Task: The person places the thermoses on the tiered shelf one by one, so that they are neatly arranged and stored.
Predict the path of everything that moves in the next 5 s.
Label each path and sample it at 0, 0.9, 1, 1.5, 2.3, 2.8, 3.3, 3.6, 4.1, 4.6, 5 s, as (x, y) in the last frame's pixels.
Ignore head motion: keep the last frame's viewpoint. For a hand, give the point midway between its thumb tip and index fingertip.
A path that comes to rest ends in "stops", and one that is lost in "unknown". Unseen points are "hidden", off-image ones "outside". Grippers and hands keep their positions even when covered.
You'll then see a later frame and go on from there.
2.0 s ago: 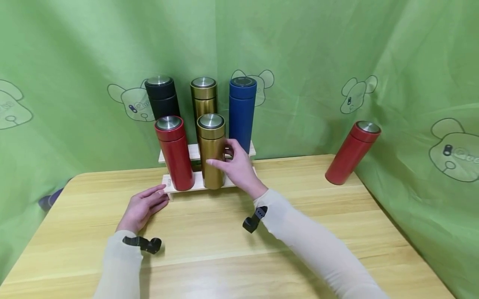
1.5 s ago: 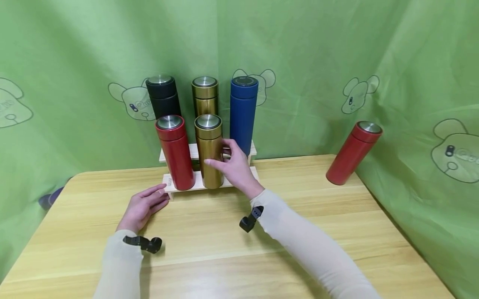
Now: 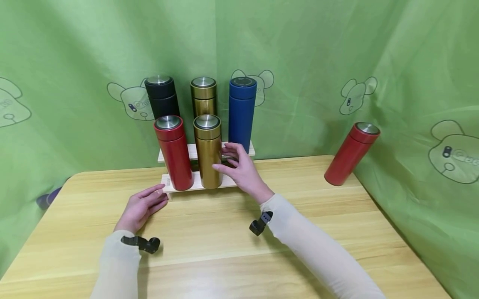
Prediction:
right hand: (232, 154) (242, 161) (245, 161) (258, 162) (287, 154) (297, 152) (310, 150) (318, 152) (329, 156) (345, 157) (357, 158)

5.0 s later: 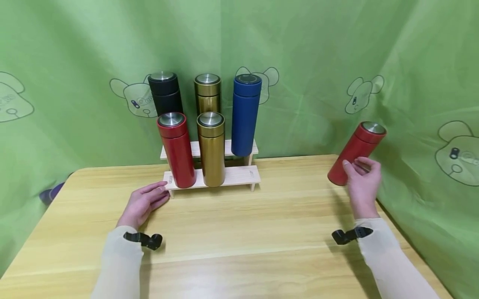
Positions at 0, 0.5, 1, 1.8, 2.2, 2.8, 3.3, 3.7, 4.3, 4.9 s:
red thermos: (356, 154) (356, 154) (356, 154) (356, 154) (355, 155) (344, 155) (331, 156) (327, 156) (319, 158) (308, 159)
right hand: (361, 158) (367, 158) (365, 155) (364, 152) (364, 153) (356, 153) (342, 155) (338, 155) (331, 157) (319, 159)

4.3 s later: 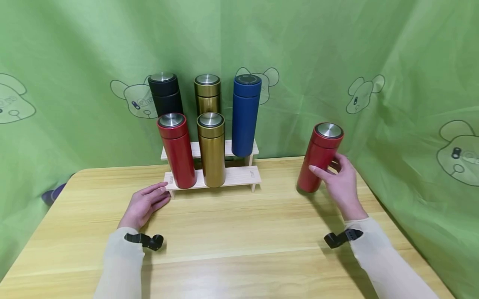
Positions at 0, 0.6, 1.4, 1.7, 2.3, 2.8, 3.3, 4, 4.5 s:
red thermos: (320, 158) (308, 159) (296, 159) (290, 158) (280, 155) (271, 153) (261, 151) (249, 150) (246, 150)
right hand: (332, 157) (320, 159) (306, 158) (301, 157) (293, 154) (283, 151) (273, 149) (263, 148) (260, 148)

